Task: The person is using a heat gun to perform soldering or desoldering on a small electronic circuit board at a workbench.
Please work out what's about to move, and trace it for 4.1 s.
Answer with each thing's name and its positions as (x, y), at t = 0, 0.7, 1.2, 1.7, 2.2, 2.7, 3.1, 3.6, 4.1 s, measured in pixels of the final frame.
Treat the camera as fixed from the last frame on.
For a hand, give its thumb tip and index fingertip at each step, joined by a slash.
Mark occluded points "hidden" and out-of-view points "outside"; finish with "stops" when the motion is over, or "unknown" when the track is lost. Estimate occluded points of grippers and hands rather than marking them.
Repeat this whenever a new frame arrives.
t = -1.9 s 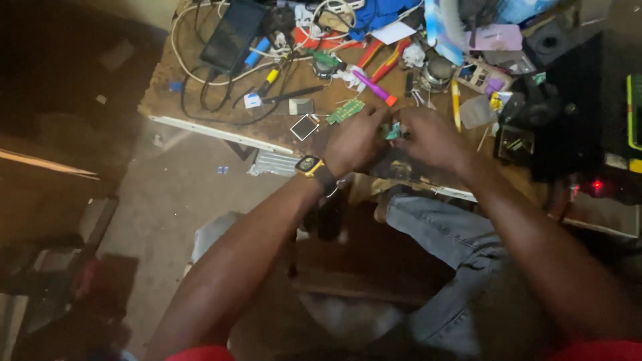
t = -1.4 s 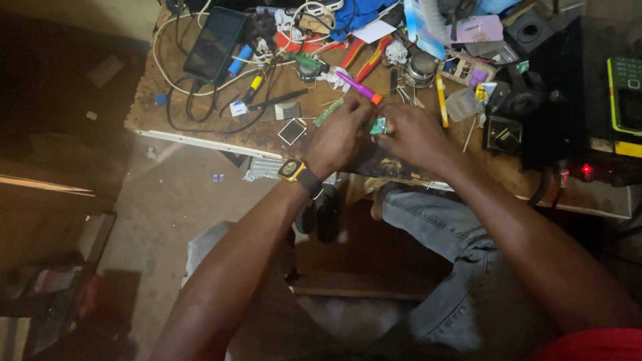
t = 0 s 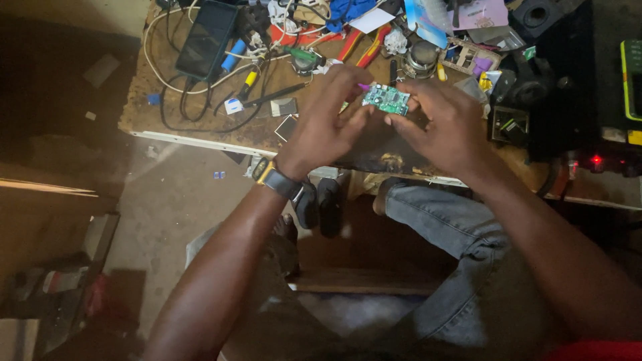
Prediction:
left hand: (369, 104)/(373, 85) (371, 100)/(365, 88) (357, 93)/(362, 93) (357, 93)/(361, 90) (359, 93)/(368, 82) (363, 93)/(369, 83) (360, 92)/(369, 83) stops
right hand: (391, 117)/(398, 88) (385, 118)/(395, 89) (387, 121)/(401, 81) (390, 119)/(402, 84) (392, 118)/(402, 83) (392, 118)/(403, 80) (391, 116)/(399, 82) (395, 114)/(400, 77) (408, 110)/(399, 76)

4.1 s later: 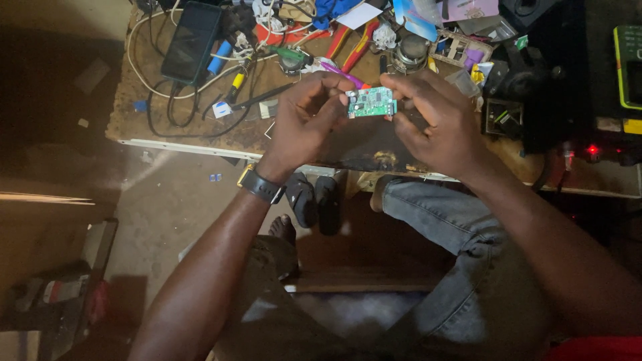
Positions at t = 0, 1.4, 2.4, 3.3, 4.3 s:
small green circuit board: (371, 102) (370, 116) (368, 117) (370, 115) (372, 113)
left hand: (345, 93)/(356, 88) (360, 111)/(369, 108) (361, 113)/(369, 106) (361, 110)/(370, 109) (358, 108)/(365, 110)
right hand: (398, 110)/(386, 76) (388, 104)/(391, 100) (390, 103)/(385, 102) (393, 103)/(384, 96) (395, 107)/(391, 91)

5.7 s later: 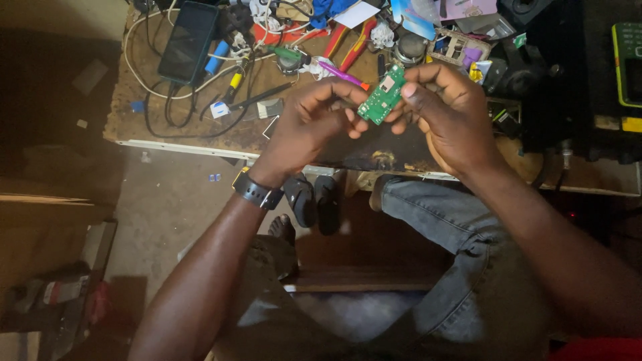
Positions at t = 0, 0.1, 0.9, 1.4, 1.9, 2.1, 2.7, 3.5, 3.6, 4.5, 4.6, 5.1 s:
small green circuit board: (382, 95) (381, 94) (373, 100) (374, 100) (358, 124) (356, 133) (363, 148) (362, 146) (361, 142) (368, 143) stops
left hand: (356, 111)/(366, 102) (354, 112)/(365, 99) (353, 108)/(362, 98) (353, 105)/(362, 96) (341, 125)/(349, 120) (339, 129)/(349, 120) (350, 125)/(355, 126) (349, 153)/(358, 127) (352, 151)/(356, 132) unknown
right hand: (405, 89)/(400, 84) (403, 90)/(400, 85) (394, 102)/(394, 94) (395, 105)/(392, 94) (379, 126)/(376, 120) (376, 137)/(373, 133) (385, 152)/(384, 140) (421, 120)/(418, 107) (423, 116)/(421, 106) (543, 125)/(539, 112) (590, 157)/(582, 145) outside

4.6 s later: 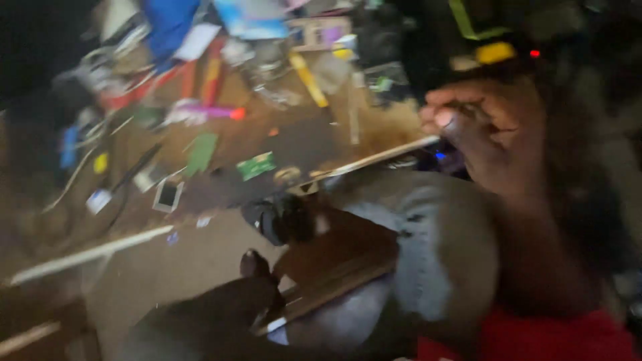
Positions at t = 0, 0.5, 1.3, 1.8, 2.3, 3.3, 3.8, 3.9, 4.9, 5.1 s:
black heat gun with hose: hidden hidden hidden (577, 47) (577, 47) (318, 128) (357, 66) (359, 69) (260, 66) (276, 77)
left hand: (276, 261)/(291, 263) (251, 165)/(254, 163) (269, 180)/(270, 176) (272, 186)/(277, 180) (269, 188)/(269, 180) (257, 150)/(248, 125) (307, 126)/(307, 102) (311, 121)/(311, 100) (233, 116)/(197, 119) (240, 118)/(214, 120)
right hand: (442, 111)/(434, 99) outside (603, 57)/(583, 47) (572, 92)/(570, 86) (583, 91)/(559, 82) (320, 137)/(313, 119) (164, 168)/(133, 169) (157, 157)/(125, 155) (342, 119)/(336, 109) (336, 134)/(330, 131)

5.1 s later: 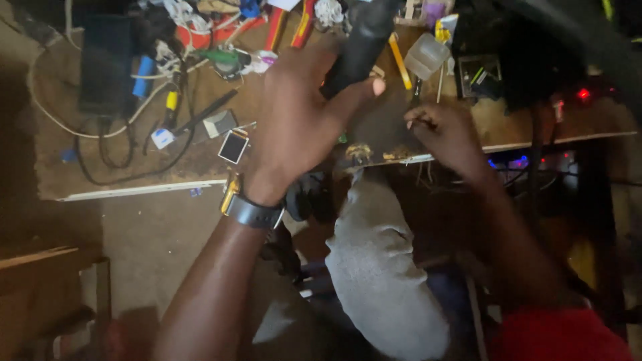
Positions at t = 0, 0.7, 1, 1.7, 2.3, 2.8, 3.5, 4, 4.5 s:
black heat gun with hose: (359, 50) (400, 85) (378, 88) (372, 88) (396, 79) (395, 73) (392, 77) (395, 77) (399, 76)
left hand: (382, 83)/(346, 81) (405, 71)/(387, 55) (401, 73)/(372, 66) (398, 76)/(380, 57) (402, 84)/(386, 51) (399, 87)/(384, 56) (399, 88)/(385, 59) (401, 84)/(385, 67) (401, 87)/(386, 60)
right hand: (414, 123)/(409, 118) (399, 134)/(399, 130) (384, 135)/(383, 132) (386, 121)/(385, 120) (388, 130)/(394, 130) (386, 125)/(391, 130) (387, 126)/(388, 130) (389, 127)/(397, 134) (389, 126)/(395, 134)

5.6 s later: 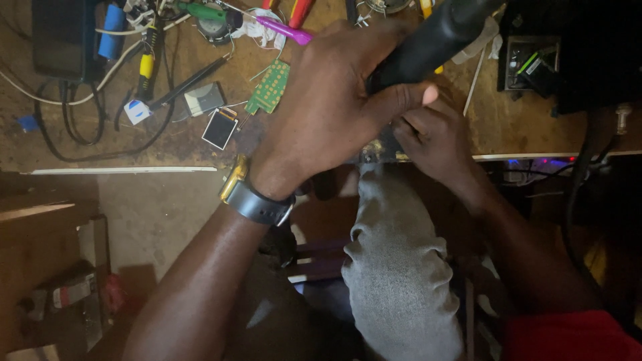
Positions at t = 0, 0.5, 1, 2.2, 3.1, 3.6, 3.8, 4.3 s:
left hand: (435, 90)/(407, 71) (433, 93)/(403, 72) (432, 95)/(405, 74) (432, 95)/(395, 82) (433, 95)/(397, 80) (431, 95)/(397, 79) (430, 96)/(401, 78) (431, 95)/(386, 86)
right hand: (406, 120)/(414, 131) (406, 119)/(410, 127) (402, 118)/(410, 128) (404, 119)/(410, 129) (404, 120)/(414, 130) (403, 122)/(403, 122) stops

